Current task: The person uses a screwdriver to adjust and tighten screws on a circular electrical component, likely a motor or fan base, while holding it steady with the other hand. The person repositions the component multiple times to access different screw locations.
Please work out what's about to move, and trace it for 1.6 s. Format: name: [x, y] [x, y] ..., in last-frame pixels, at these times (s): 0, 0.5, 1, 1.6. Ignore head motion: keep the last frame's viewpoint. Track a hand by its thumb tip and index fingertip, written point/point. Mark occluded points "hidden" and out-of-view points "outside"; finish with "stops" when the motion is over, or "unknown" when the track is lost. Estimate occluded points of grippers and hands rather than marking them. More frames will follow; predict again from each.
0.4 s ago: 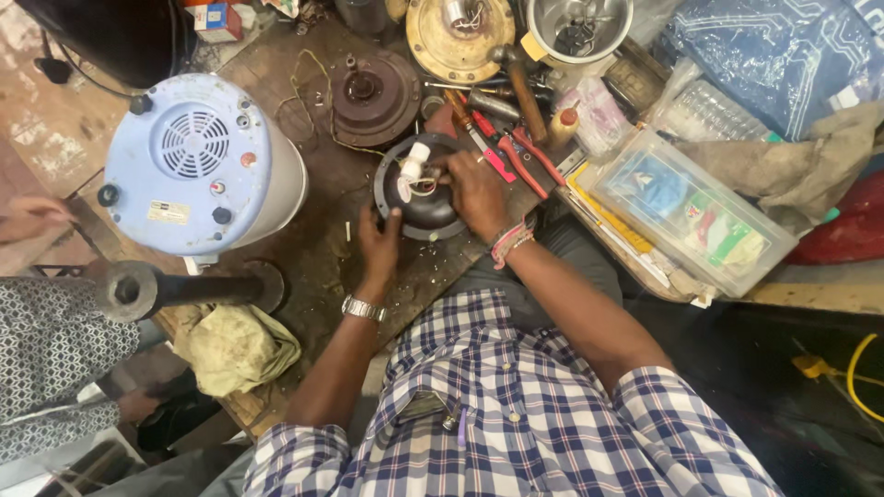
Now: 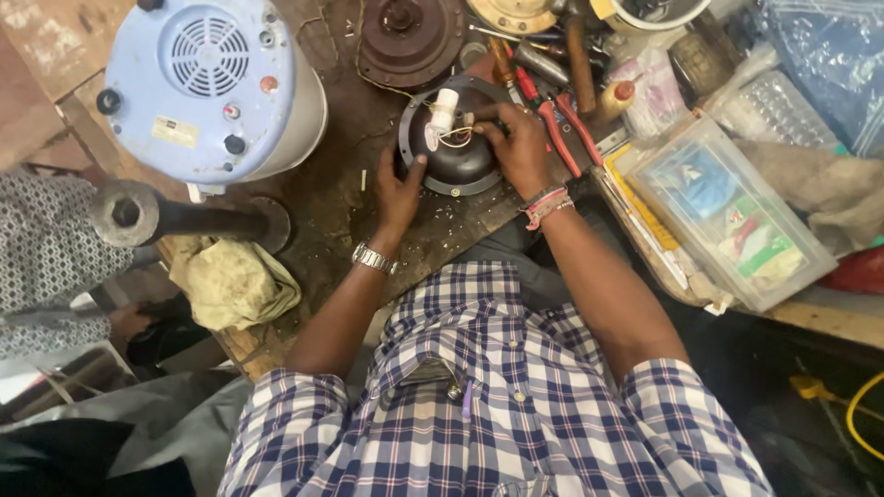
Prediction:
left hand: [421, 157]/[404, 139] [402, 171]/[375, 147] [463, 200]/[460, 175] [444, 198]/[443, 185]
right hand: [477, 125]/[479, 113] [522, 129]/[524, 99] [524, 154]/[525, 130] [480, 146]/[488, 141]

